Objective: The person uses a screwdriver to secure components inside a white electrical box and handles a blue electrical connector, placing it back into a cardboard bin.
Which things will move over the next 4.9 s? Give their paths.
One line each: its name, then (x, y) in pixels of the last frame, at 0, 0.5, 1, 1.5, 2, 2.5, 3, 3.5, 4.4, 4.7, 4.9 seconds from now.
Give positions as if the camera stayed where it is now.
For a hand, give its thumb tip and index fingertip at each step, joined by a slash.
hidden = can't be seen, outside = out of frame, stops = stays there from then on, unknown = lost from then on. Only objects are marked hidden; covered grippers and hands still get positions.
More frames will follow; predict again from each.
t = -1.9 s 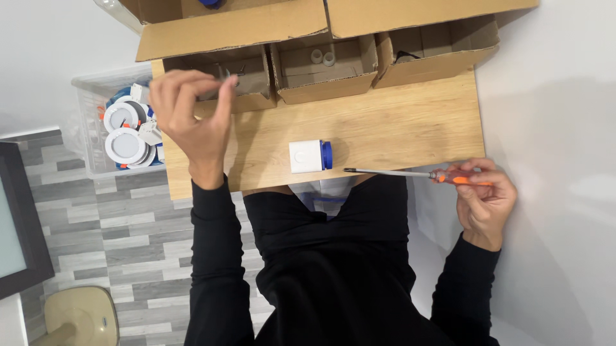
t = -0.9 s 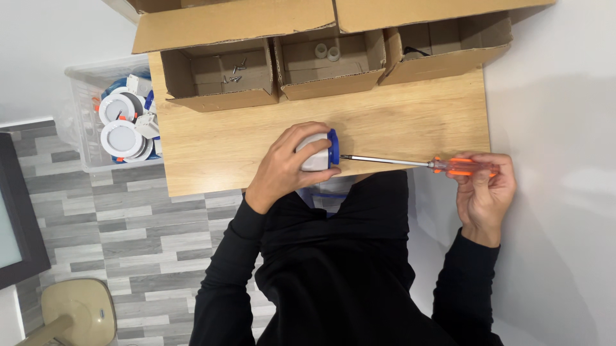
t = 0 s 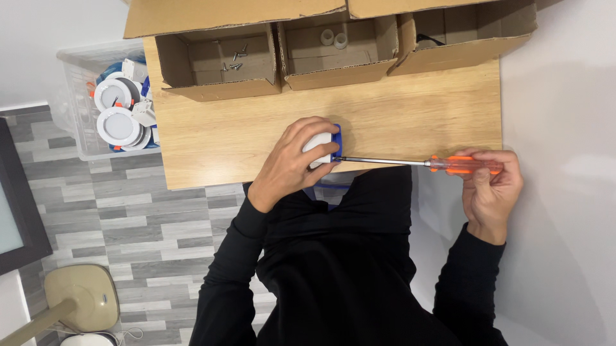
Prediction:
right hand: (483, 168)/(478, 158) (471, 157)/(468, 169) (459, 178)/(474, 173) (456, 172)/(458, 166) (459, 163)/(448, 166) (465, 168)/(453, 157) (456, 177)/(468, 169) (457, 166)/(458, 164) (456, 176)/(463, 170) (456, 181)/(466, 180) (456, 181)/(465, 183)

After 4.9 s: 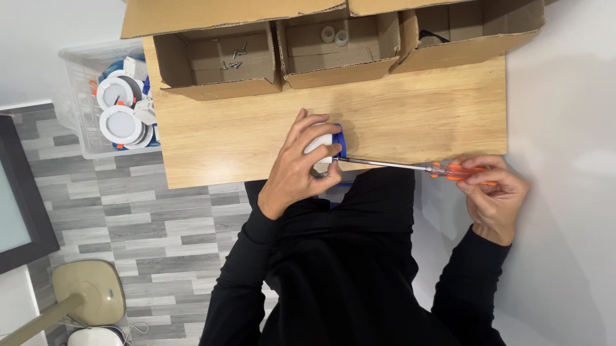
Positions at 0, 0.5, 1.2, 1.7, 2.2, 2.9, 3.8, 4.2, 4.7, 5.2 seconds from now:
orange-handled screwdriver: (423, 168) (425, 168) (427, 170) (429, 168) (445, 144) (404, 123) (419, 146) stops
white electrical box: (319, 149) (319, 150) (319, 151) (317, 144) (286, 137) stops
small metal screw: (338, 159) (339, 159) (340, 159) (342, 157) (226, 57) hidden hidden hidden hidden hidden
left hand: (336, 159)/(339, 154) (337, 159)/(339, 154) (341, 159)/(339, 153) (343, 155)/(340, 158) (229, 57)/(219, 67) (286, 222)/(305, 227) (273, 178)/(281, 180) (279, 157)/(283, 155) (282, 158)/(283, 159) (317, 173)/(317, 162)
right hand: (459, 181)/(468, 183) (458, 180)/(468, 188) (469, 180)/(470, 176) (475, 179)/(478, 175) (477, 158)/(479, 155) (428, 135)/(436, 128) (393, 210)/(384, 206) (390, 172)/(384, 173) (409, 154)/(406, 155) (344, 183)/(345, 151)

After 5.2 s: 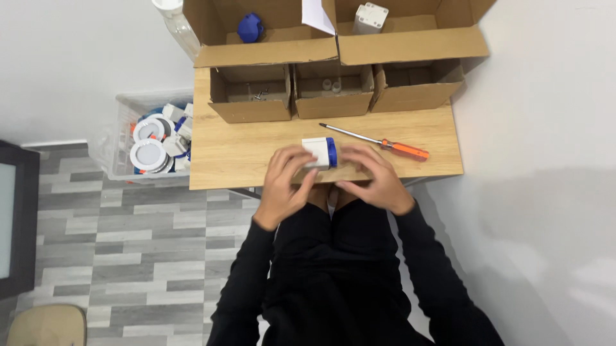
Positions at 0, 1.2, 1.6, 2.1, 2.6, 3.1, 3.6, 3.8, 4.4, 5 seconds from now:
orange-handled screwdriver: (376, 142) (376, 142) (376, 142) (376, 142) (376, 142) (376, 142) (376, 142) (380, 151) (387, 189) (363, 202)
blue socket connector with flip lid: (331, 152) (343, 160) (354, 158) (342, 155) (343, 152) (345, 157) (309, 177) (302, 176) (331, 150) (333, 166)
black rubber gasket: hidden (336, 154) (341, 147) (416, 69) (400, 86) stops
left hand: (315, 169)/(316, 161) (335, 144)/(349, 140) (343, 137)/(360, 133) (420, 71)/(420, 70) (373, 127)/(361, 128) (358, 188)/(343, 160) (302, 200)/(305, 176) (294, 190)/(311, 173) (327, 133)/(340, 132) (328, 133)/(345, 139)
right hand: (336, 184)/(338, 157) (338, 175)/(355, 138) (346, 171)/(372, 139) (349, 169)/(369, 139) (346, 171)/(371, 139) (337, 184)/(364, 157) (354, 179)/(370, 158) (369, 148)/(375, 134) (390, 198)/(389, 180) (365, 210)/(362, 190)

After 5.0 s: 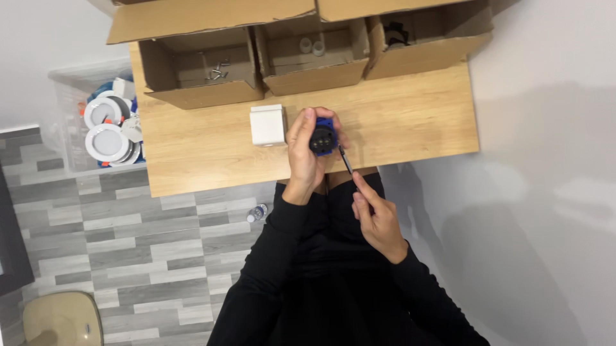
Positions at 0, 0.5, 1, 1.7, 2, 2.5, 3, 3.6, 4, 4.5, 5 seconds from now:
orange-handled screwdriver: (357, 187) (352, 187) (354, 186) (352, 190) (353, 187) (351, 189) (349, 197) (353, 190) (351, 184) (346, 199) (384, 191)
blue socket connector with flip lid: (322, 137) (325, 140) (329, 142) (327, 143) (327, 142) (327, 142) (332, 141) (329, 141) (329, 140) (331, 142) (318, 156)
left hand: (306, 111)/(327, 115) (304, 111)/(336, 128) (308, 112)/(339, 133) (303, 113)/(336, 136) (303, 113)/(337, 134) (304, 113)/(337, 132) (310, 114)/(342, 132) (302, 114)/(338, 130) (301, 115)/(337, 129) (304, 115)/(339, 130) (283, 134)/(326, 142)
right hand: (359, 196)/(355, 173) (356, 198)/(350, 176) (355, 192)/(349, 172) (355, 200)/(348, 177) (355, 196)/(346, 174) (353, 192)/(344, 172) (352, 201)/(344, 174) (354, 197)/(345, 177) (356, 193)/(346, 174) (349, 201)/(340, 177) (389, 202)/(376, 180)

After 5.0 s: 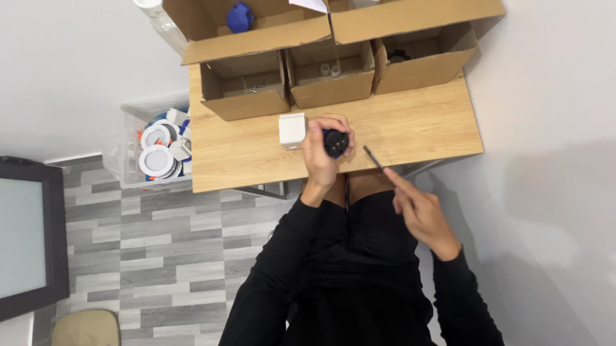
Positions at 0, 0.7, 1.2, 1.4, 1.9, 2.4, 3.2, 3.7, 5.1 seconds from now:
orange-handled screwdriver: (396, 183) (369, 129) (367, 117) stops
blue socket connector with flip lid: (335, 142) outside (136, 139) outside outside outside outside outside outside
left hand: (307, 123)/(342, 131) outside (142, 169)/outside (208, 66)/outside outside outside outside outside outside
right hand: (401, 192)/(388, 172) (358, 133)/(352, 128) (360, 119)/(356, 99) (354, 46)/(352, 17) outside outside (310, 20)/outside outside outside

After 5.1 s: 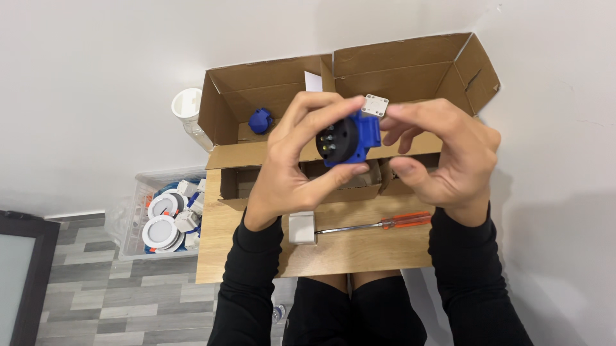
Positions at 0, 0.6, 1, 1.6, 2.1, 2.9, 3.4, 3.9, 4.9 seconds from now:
blue socket connector with flip lid: (347, 138) (359, 141) (359, 144) (357, 142) (360, 144) (362, 139) (358, 148) (353, 141) (352, 140)
left hand: (367, 164)/(358, 101) (363, 182)/(348, 96) (371, 167)/(355, 121) (353, 167)/(347, 108) (353, 161)/(354, 135) (360, 159)/(354, 139) (373, 178)/(351, 117) (363, 189)/(342, 113) (356, 165)/(345, 116)
right hand: (395, 160)/(397, 110) (389, 132)/(396, 128) (392, 154)/(395, 100) (384, 160)/(397, 147) (384, 143)/(391, 112) (385, 148)/(391, 106) (380, 159)/(388, 121) (383, 149)/(388, 134) (389, 163)/(384, 92)

